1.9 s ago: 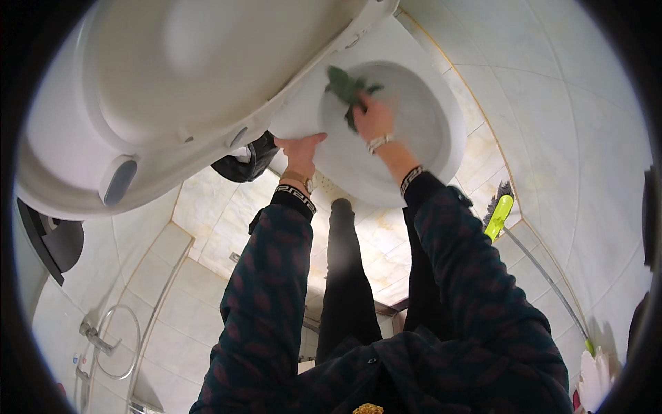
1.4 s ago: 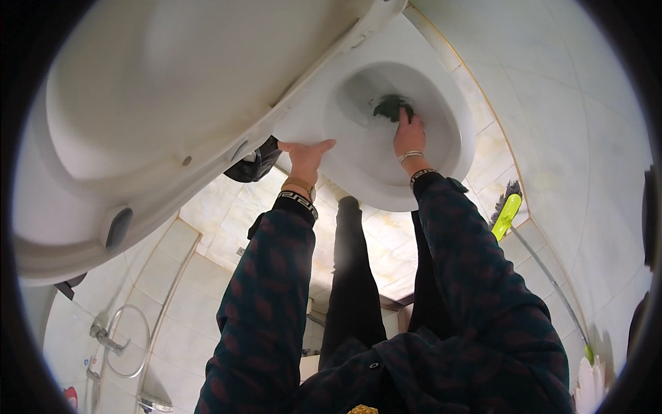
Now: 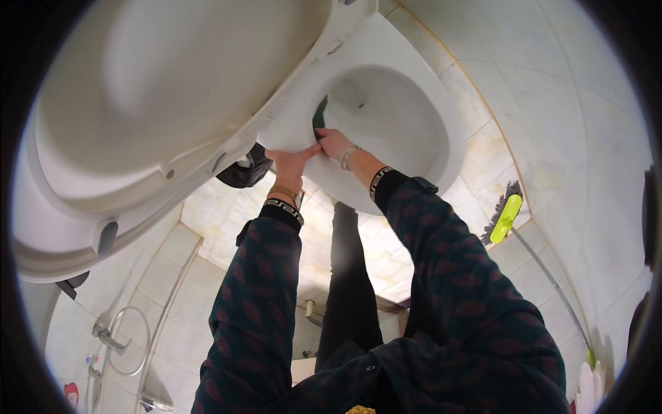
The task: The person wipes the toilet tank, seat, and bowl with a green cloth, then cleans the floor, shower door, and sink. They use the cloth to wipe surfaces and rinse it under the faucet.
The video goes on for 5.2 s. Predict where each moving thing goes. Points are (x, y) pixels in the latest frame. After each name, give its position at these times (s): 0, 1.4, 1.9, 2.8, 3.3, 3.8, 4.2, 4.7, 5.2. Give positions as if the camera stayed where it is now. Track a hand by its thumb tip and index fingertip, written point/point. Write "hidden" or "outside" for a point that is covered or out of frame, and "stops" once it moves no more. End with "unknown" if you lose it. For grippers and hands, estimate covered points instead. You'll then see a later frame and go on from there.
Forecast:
green cloth: (320, 116) (379, 163) (405, 148) (397, 109) (340, 144) (317, 116) (348, 82) (347, 80) (395, 152)
left hand: (318, 148)/(284, 142) (320, 146)/(285, 140) (320, 145)/(286, 141) (320, 146)/(286, 142) (316, 146)/(284, 140) (316, 147)/(283, 141) (317, 147)/(282, 141) (317, 149)/(283, 144) (125, 205)/(123, 189)
right hand: (314, 139)/(310, 133) (382, 179)/(382, 178) (405, 166)/(405, 163) (397, 138)/(398, 130) (354, 170)/(351, 166) (317, 112)/(313, 107) (348, 91)/(349, 76) (336, 96)/(335, 85) (395, 177)/(391, 176)

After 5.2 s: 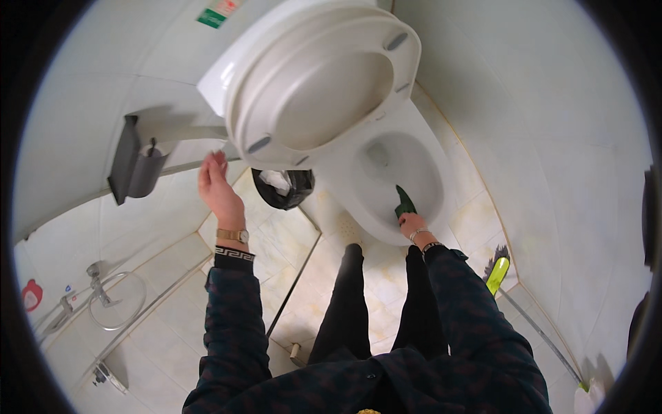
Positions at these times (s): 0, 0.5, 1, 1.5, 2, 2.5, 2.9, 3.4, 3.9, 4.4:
green cloth: (404, 204) (397, 219) (397, 217) (397, 218) (419, 190) (381, 204) (352, 178) (388, 208) (395, 214) (409, 198)
left hand: (215, 161)/(216, 152) (250, 60)/(280, 35) (265, 58)/(290, 36) (235, 110)/(245, 75) (375, 229)/(373, 209) (376, 238)/(373, 211) (376, 240)/(371, 217) (379, 239)/(374, 213) stops
right hand: (402, 223)/(399, 223) (401, 231)/(396, 230) (396, 228)/(393, 227) (400, 228)/(398, 221) (421, 207)/(420, 202) (387, 218)/(385, 217) (354, 181)/(351, 177) (381, 214)/(373, 212) (401, 218)/(401, 216) (406, 214)/(405, 207)

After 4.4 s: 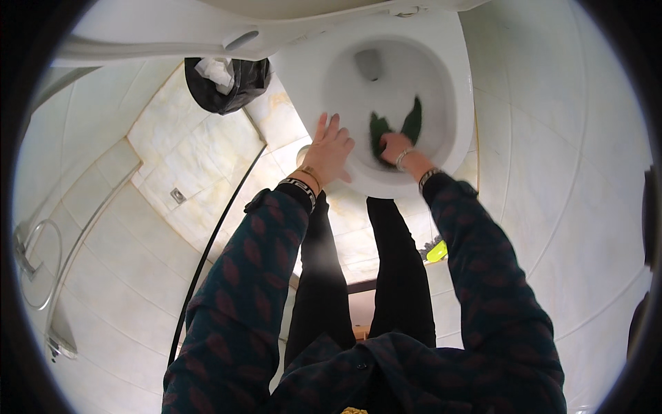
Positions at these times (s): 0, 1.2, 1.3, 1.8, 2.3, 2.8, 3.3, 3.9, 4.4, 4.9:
green cloth: (393, 132) (377, 101) (360, 109) (356, 118) (421, 91) (405, 145) (391, 147) (426, 140) (335, 126) (343, 157)
left hand: (347, 176)/(347, 142) (348, 178)/(349, 142) (348, 177)/(348, 143) (347, 179)/(347, 145) (346, 178)/(346, 143) (347, 179)/(347, 143) (348, 175)/(349, 142) (348, 177)/(360, 128) (324, 153)/(310, 123) (301, 155)/(279, 135)
right hand: (384, 151)/(384, 141) (377, 121)/(378, 110) (356, 130)/(356, 118) (367, 135)/(365, 130) (411, 123)/(412, 122) (417, 152)/(418, 145) (375, 160)/(374, 160) (433, 149)/(434, 141) (334, 146)/(348, 122) (348, 183)/(328, 167)

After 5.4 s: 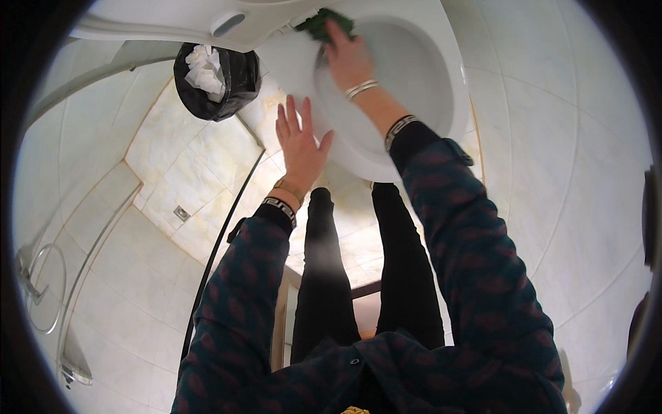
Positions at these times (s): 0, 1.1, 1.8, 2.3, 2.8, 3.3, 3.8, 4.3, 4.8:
green cloth: (326, 25) (440, 55) (423, 148) (432, 142) (446, 78) (339, 176) (351, 181) (273, 94) (272, 49)
left hand: (329, 134)/(307, 100) (336, 152)/(305, 95) (323, 139)/(292, 86) (339, 167)/(340, 118) (329, 177)/(349, 132) (326, 174)/(357, 138) (334, 180)/(340, 141) (298, 193)/(275, 163) unknown
right hand: (326, 42)/(330, 17) (416, 86)/(441, 61) (410, 140)/(435, 140) (394, 151)/(428, 140) (438, 91)/(441, 76) (380, 161)/(364, 144) (373, 166)/(373, 159) (282, 86)/(285, 77) (280, 74)/(285, 68)

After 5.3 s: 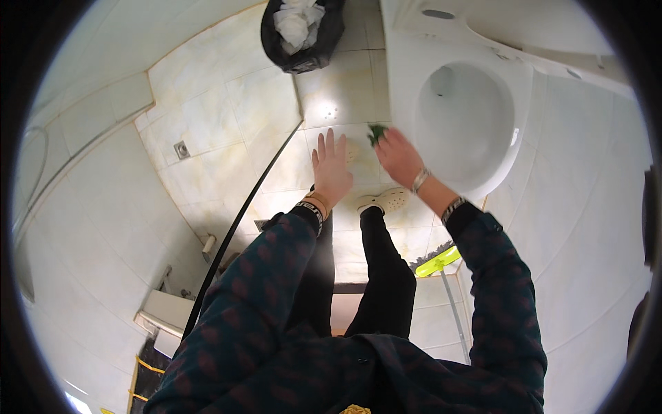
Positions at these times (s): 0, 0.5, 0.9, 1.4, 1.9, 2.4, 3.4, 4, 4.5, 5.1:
green cloth: (376, 134) (469, 49) (515, 133) (425, 180) (420, 175) (464, 300) (517, 362) (430, 392) (391, 397) (406, 413)
left hand: (342, 171)/(342, 136) (358, 162)/(358, 127) (352, 171)/(357, 133) (364, 184)/(378, 146) (395, 217)/(418, 177) (468, 317)/(492, 303) (530, 360)/(531, 356) (461, 407)/(458, 401) outside outside
right hand: (386, 155)/(381, 143) (486, 79)/(479, 55) (495, 142)/(518, 137) (411, 166)/(435, 193) (407, 203)/(426, 171) (460, 308)/(471, 289) (512, 369)/(517, 357) (414, 387)/(417, 377) (373, 382)/(376, 372) (405, 401)/(411, 393)

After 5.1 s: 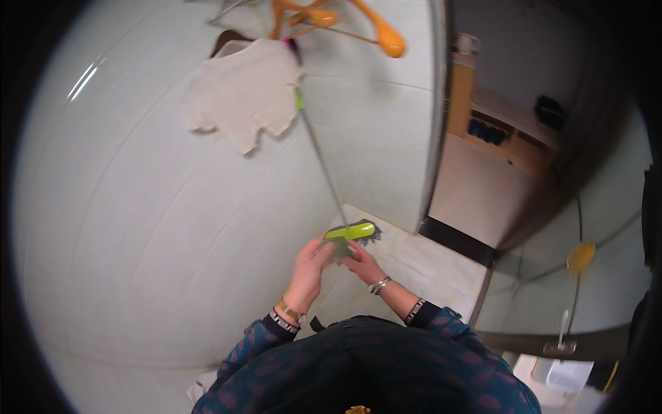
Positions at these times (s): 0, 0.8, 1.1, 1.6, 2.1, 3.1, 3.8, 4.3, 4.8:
green cloth: (338, 248) (391, 244) (421, 235) (404, 216) (405, 210) (409, 219) (404, 221) (403, 241) (352, 209)
white T-shirt on a dark hanger: (245, 90) (245, 90) (245, 90) (235, 89) (222, 95) (233, 88) stops
left hand: (328, 243)/(334, 243) (342, 226)/(345, 220) (318, 158)/(319, 150) (298, 77)/(293, 69) (275, 89)/(251, 84) (391, 200)/(393, 176) (404, 221)/(401, 211) (403, 233)/(400, 225) (338, 197)/(335, 191)
right hand: (342, 259)/(344, 242) (405, 245)/(401, 245) (427, 232)/(424, 230) (415, 214)/(413, 213) (415, 209)/(413, 208) (420, 220)/(418, 218) (415, 227)/(416, 220) (417, 252)/(421, 243) (372, 236)/(378, 228)

